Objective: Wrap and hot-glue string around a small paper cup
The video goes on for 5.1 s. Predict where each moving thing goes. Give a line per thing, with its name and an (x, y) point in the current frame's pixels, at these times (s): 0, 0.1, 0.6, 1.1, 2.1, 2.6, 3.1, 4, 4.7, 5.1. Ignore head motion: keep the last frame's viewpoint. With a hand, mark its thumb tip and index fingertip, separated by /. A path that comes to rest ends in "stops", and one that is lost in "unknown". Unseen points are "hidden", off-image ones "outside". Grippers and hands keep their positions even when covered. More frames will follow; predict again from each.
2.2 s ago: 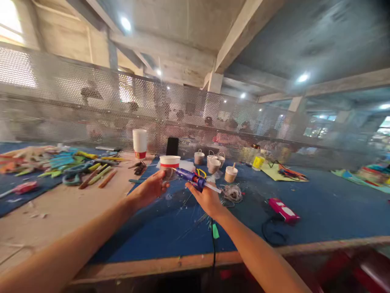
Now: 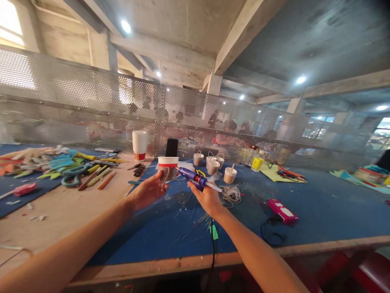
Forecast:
small red and white paper cup: (168, 168) (168, 167) (167, 167) (166, 167) (175, 175) (175, 177) (177, 179) stops
blue hot glue gun: (193, 177) (193, 176) (199, 171) (196, 181) (197, 195) stops
length of thin string: (167, 175) (167, 175) (165, 174) (166, 175) (178, 183) (182, 183) (185, 181) stops
left hand: (162, 173)/(167, 172) (162, 173)/(168, 172) (161, 171)/(169, 169) (163, 171)/(170, 169) (176, 183)/(180, 177) (174, 182)/(181, 178) (177, 185)/(183, 179) stops
right hand: (189, 184)/(191, 183) (189, 184)/(190, 183) (194, 177)/(194, 181) (192, 184)/(194, 188) (179, 190)/(188, 185) (188, 182)/(190, 182) (192, 178)/(193, 179) stops

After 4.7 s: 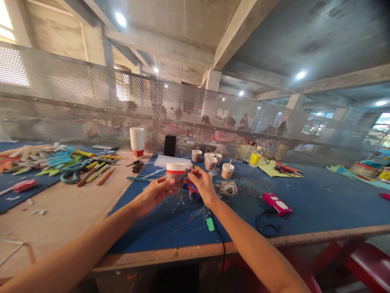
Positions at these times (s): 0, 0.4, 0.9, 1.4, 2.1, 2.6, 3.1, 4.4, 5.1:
small red and white paper cup: (175, 175) (176, 175) (178, 176) (178, 177) (175, 177) (167, 172) (161, 167) stops
blue hot glue gun: (190, 186) (190, 186) (190, 186) (190, 186) (190, 186) (190, 186) (190, 186) (198, 164) (192, 173)
length of thin string: (183, 177) (183, 178) (183, 180) (182, 181) (180, 182) (174, 177) (165, 177) (167, 173) (167, 174)
left hand: (175, 181)/(182, 175) (175, 181)/(182, 175) (176, 183)/(183, 177) (176, 183)/(183, 177) (179, 185)/(183, 179) (171, 175)/(175, 174) (163, 172)/(163, 173) (165, 175)/(163, 172) (167, 175)/(166, 171)
right hand: (188, 173)/(190, 175) (187, 174)/(190, 176) (186, 174)/(190, 177) (188, 175)/(189, 177) (182, 178)/(184, 180) (182, 181)/(183, 182) (180, 186)/(181, 190) (199, 166)/(198, 169) (185, 179)/(185, 181)

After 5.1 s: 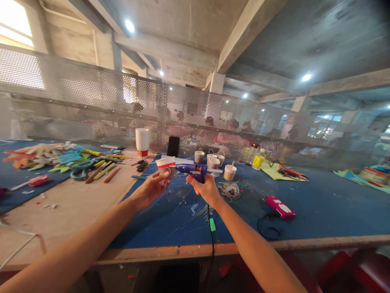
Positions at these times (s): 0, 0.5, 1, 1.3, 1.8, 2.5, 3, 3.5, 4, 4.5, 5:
right hand: (188, 178)/(188, 181) (185, 179)/(187, 182) (185, 181)/(186, 176) (184, 182)/(187, 177) (184, 183)/(187, 176) (185, 182)/(188, 176) (186, 181)/(189, 176) (187, 180)/(190, 175) stops

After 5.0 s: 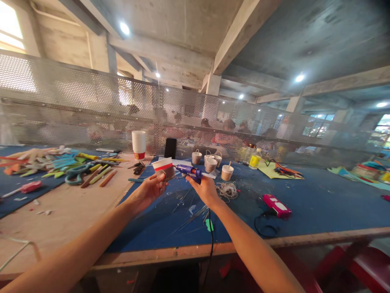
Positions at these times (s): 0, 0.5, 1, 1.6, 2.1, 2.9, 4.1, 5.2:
small red and white paper cup: (163, 169) (163, 169) (165, 170) (168, 172) (170, 175) (173, 177) (176, 179) (179, 177)
blue hot glue gun: (192, 173) (195, 174) (191, 185) stops
length of thin string: (168, 174) (167, 174) (169, 175) (174, 180) (179, 178) (182, 179) stops
left hand: (166, 176)/(164, 175) (167, 177)/(165, 175) (168, 177)/(167, 174) (173, 182)/(173, 173) (174, 182)/(174, 174) (175, 184)/(178, 175) (175, 187)/(181, 177) (175, 182)/(179, 177)
right hand: (187, 177)/(189, 175) (193, 175)/(195, 180) (189, 185)/(200, 194) (174, 188)/(178, 187) (189, 177)/(190, 177) (190, 174)/(191, 176) (188, 176)/(189, 178) (188, 177)/(189, 179)

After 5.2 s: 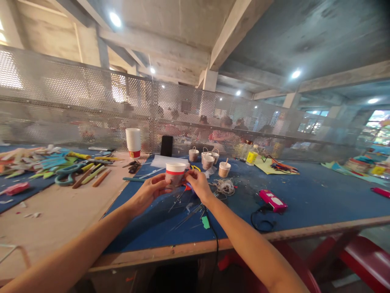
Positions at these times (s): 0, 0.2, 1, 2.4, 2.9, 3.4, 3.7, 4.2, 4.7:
small red and white paper cup: (175, 175) (174, 175) (169, 174) (163, 169) (161, 169) stops
blue hot glue gun: (188, 186) (188, 186) (188, 186) (192, 165) (192, 165) (186, 172) (183, 174) stops
length of thin string: (180, 180) (178, 181) (176, 179) (166, 174) (165, 174) stops
left hand: (171, 181)/(175, 175) (173, 182)/(178, 175) (171, 180)/(175, 174) (160, 175)/(165, 172) stops
right hand: (184, 175)/(185, 176) (183, 176)/(184, 178) (180, 177)/(183, 177) (193, 170)/(195, 173) (187, 171)/(187, 174) (184, 178)/(183, 175) (182, 180)/(181, 175) stops

